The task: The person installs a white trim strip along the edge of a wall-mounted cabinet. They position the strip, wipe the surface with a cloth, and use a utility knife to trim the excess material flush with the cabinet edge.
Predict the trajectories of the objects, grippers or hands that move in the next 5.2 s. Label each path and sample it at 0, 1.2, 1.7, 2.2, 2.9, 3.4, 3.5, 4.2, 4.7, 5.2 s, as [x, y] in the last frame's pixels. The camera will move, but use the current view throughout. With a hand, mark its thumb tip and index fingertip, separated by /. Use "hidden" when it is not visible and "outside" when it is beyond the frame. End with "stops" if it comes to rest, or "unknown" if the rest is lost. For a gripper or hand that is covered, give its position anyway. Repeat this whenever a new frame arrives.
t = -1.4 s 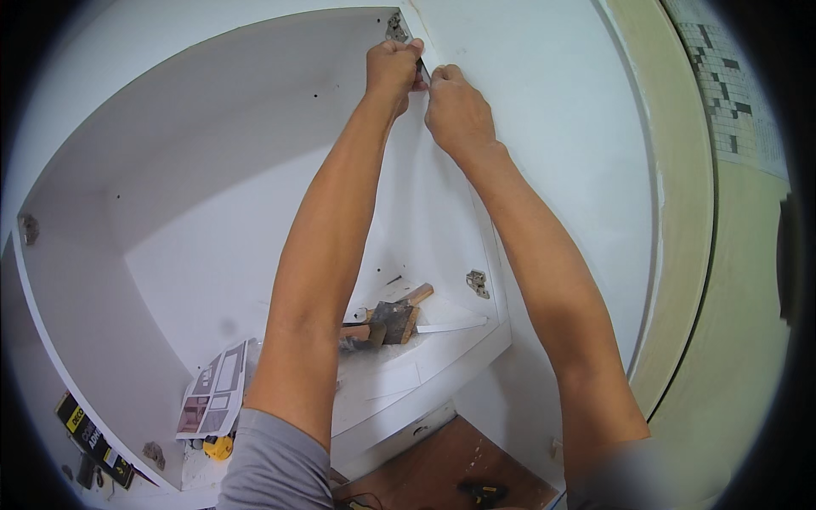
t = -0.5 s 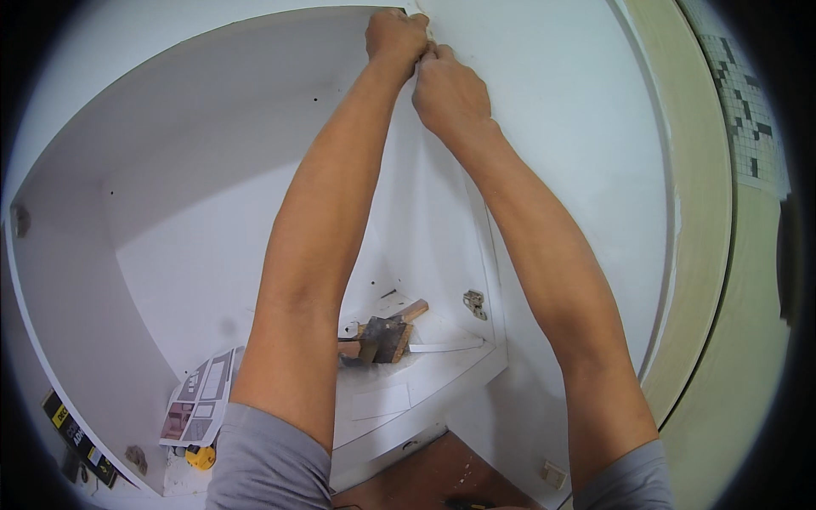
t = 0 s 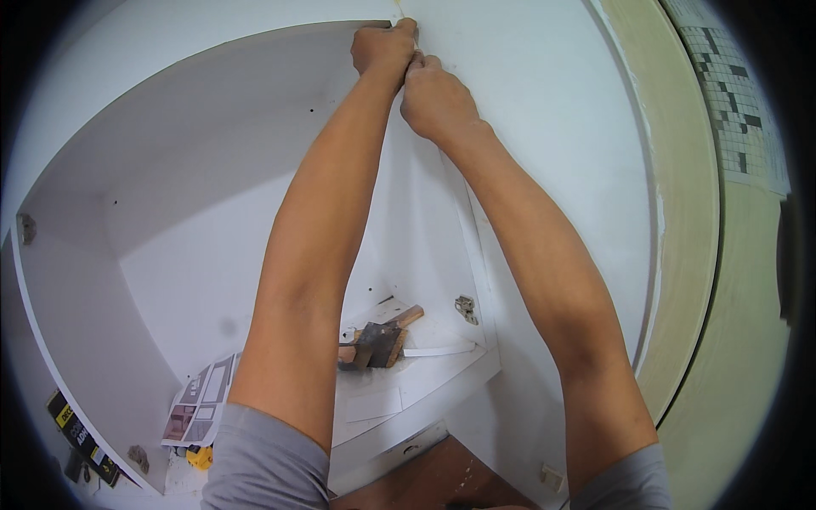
white trim strip: [468, 198] [460, 206] [464, 226] [475, 259] [481, 277] [476, 280] [479, 278] [475, 279] [481, 285] [481, 276]
small dark metal blade: hidden [423, 148] [454, 264] hidden hidden [476, 334] [479, 333] hidden hidden hidden
left hand: [409, 25]/[399, 38] [450, 143]/[413, 140] [479, 265]/[444, 251] [489, 328]/[457, 309] [487, 348]/[463, 328] [490, 345]/[466, 345] [493, 336]/[465, 343] [484, 331]/[468, 339] [490, 334]/[471, 346] [487, 323]/[472, 335]
right hand: [418, 90]/[421, 66] [463, 280]/[477, 245] [467, 354]/[490, 324] [490, 367]/[498, 346] [488, 368]/[491, 363] [480, 371]/[482, 372] [479, 374]/[481, 373] [476, 383]/[492, 345] [481, 384]/[496, 342] [494, 382]/[505, 348]

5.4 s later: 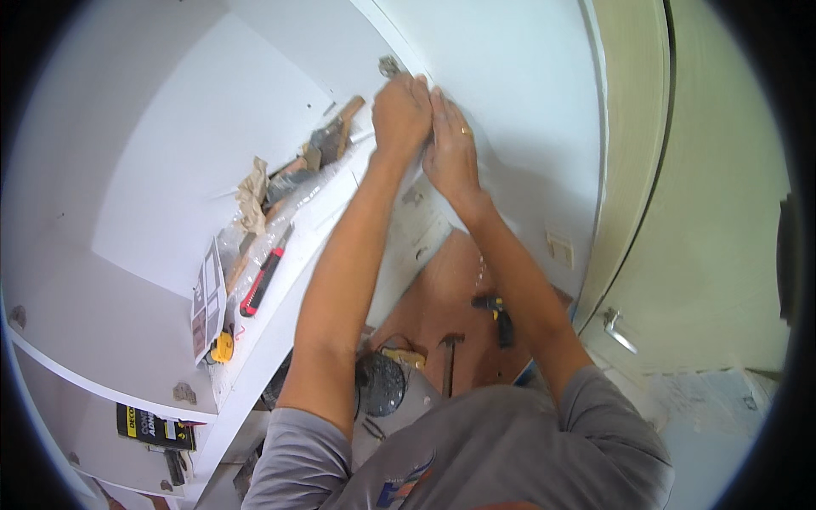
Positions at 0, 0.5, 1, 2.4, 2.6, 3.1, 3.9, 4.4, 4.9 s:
white trim strip: [393, 28] outside outside outside outside outside outside stops
beige cloth: [252, 196] [252, 196] [252, 196] [252, 196] [252, 196] [252, 196] outside hidden hidden
left hand: [426, 78]/[416, 92] [437, 88]/[431, 101] [454, 96]/[447, 100] [450, 99]/[448, 95] [480, 96]/[479, 95] [505, 274]/[508, 266] [437, 380]/[446, 363] [384, 354]/[397, 321] [360, 350]/[371, 321]
right hand: [442, 131]/[441, 92] [455, 115]/[449, 88] outside unknown

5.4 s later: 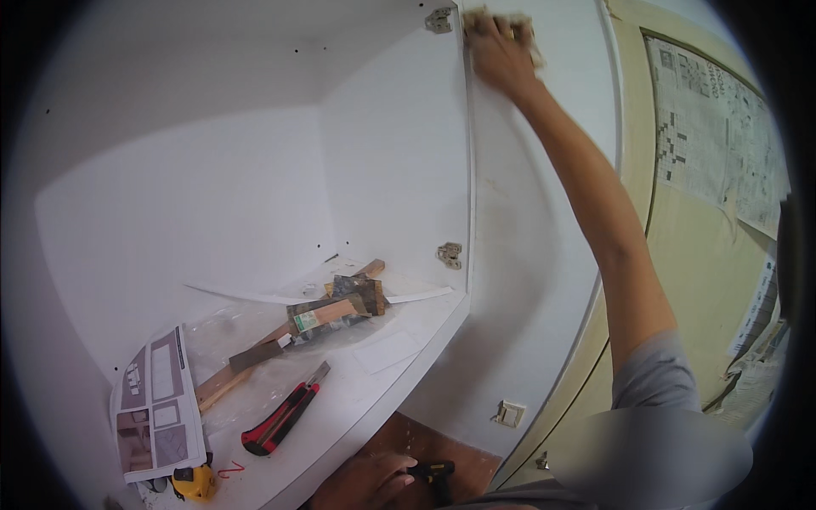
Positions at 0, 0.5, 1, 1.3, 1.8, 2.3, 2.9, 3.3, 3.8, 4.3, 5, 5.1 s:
beige cloth: [505, 36] [510, 65] [500, 245] [529, 166] [510, 320] [483, 287] [484, 280] [480, 286] [479, 287] [459, 328] [467, 312] [467, 324]
left hand: [405, 486]/[408, 464] [392, 471]/[405, 455] [410, 481]/[405, 463] [406, 485]/[405, 466] [391, 467]/[390, 457] [389, 467]/[391, 459] [385, 470]/[386, 461] [376, 475]/[380, 468] [384, 473]/[386, 468] [382, 474]/[383, 467] [390, 480]/[387, 472] [388, 481]/[385, 473]
right hand: [484, 49]/[472, 37] [494, 88]/[474, 71] [484, 257]/[469, 246] [483, 167]/[474, 149] [488, 327]/[485, 304] [453, 297]/[464, 268] [458, 295]/[463, 266] [458, 307]/[464, 277] [456, 307]/[462, 276] [444, 346]/[450, 315] [453, 342]/[453, 306] [462, 350]/[463, 313]

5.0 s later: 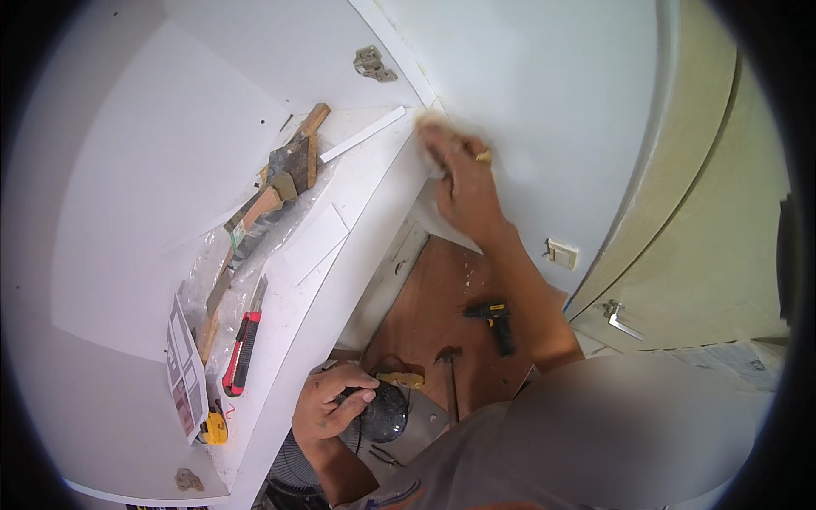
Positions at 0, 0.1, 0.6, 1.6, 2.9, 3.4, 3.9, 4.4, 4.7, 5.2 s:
beige cloth: [444, 140] [445, 160] [443, 139] [440, 138] [431, 150] [431, 144] [432, 146] [431, 152] [438, 159] [441, 343]
left hand: [373, 394]/[370, 384] [371, 395]/[369, 385] [366, 391]/[365, 382] [366, 386]/[366, 379] [273, 400]/[264, 399] [271, 398]/[262, 400] [271, 397]/[264, 398] [272, 399]/[263, 400] [273, 399]/[264, 401] [443, 339]/[410, 296]
right hand: [451, 181]/[424, 133] [463, 191]/[442, 141] [440, 182]/[433, 128] [440, 173]/[435, 112] [439, 172]/[429, 118] [440, 165]/[434, 119] [432, 170]/[427, 122] [436, 173]/[429, 127] [446, 191]/[438, 148] [445, 331]/[436, 290]

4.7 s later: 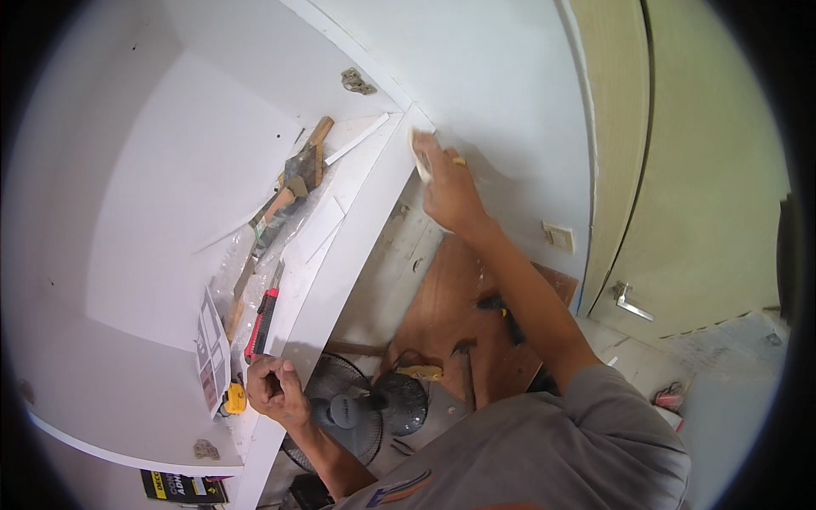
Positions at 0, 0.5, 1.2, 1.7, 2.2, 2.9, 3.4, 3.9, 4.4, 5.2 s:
beige cloth: [425, 156] [428, 308] [309, 350] [311, 352] [310, 353] [319, 356] [313, 351] [313, 347] [315, 351] [586, 335]
left hand: [286, 361]/[278, 363] [427, 301]/[398, 265] [282, 313]/[268, 298] [289, 316]/[273, 301] [284, 319]/[270, 302] [293, 318]/[277, 301] [291, 317]/[277, 299] [294, 315]/[281, 298] [297, 316]/[283, 299] [411, 116]/[374, 120]
right hand: [436, 182]/[423, 146] [434, 298]/[423, 263] [401, 148]/[406, 115] [410, 155]/[422, 109] [414, 163]/[417, 134] [410, 130]/[408, 111] [410, 149]/[419, 107] [437, 158]/[438, 115] [441, 210]/[432, 170] [584, 337]/[581, 324]

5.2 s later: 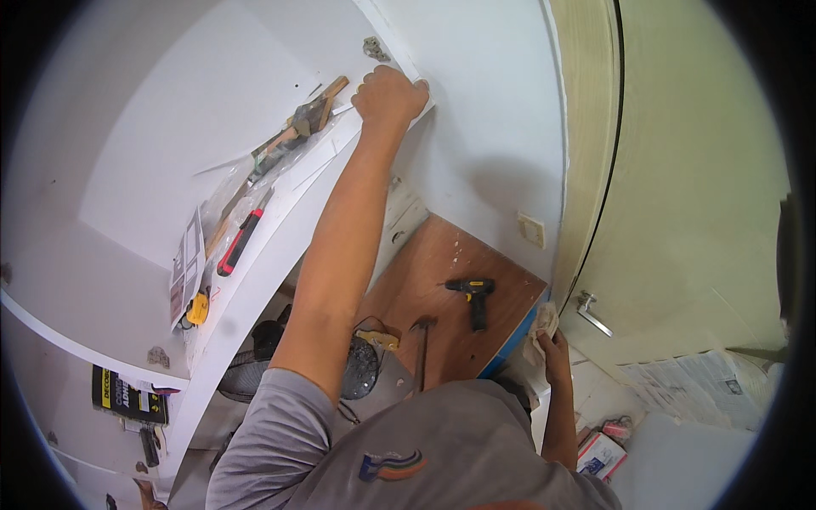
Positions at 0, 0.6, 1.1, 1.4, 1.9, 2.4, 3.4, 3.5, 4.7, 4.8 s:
beige cloth: [542, 331] [533, 339] [540, 347] [530, 354] [543, 369] [544, 368] [472, 215] [446, 184] [283, 145] [283, 145]
red and black utility knife: [241, 238] [241, 238] [241, 238] [241, 238] [241, 238] [241, 238] [248, 225] [247, 228] [448, 120] [446, 119]
left hand: [418, 88]/[384, 85] [418, 87]/[387, 88] [414, 88]/[387, 91] [413, 88]/[391, 89] [399, 120]/[412, 93] [406, 119]/[414, 86] [253, 233]/[241, 229] [251, 237]/[240, 234] [287, 216]/[282, 208] [259, 215]/[253, 210]
right hand: [539, 332]/[539, 321] [533, 335]/[531, 328] [539, 345]/[536, 342] [532, 349]/[529, 346] [545, 358]/[542, 359] [546, 358]/[543, 359] [477, 244]/[475, 214] [452, 226]/[451, 194] [442, 110]/[450, 94] [439, 111]/[447, 94]

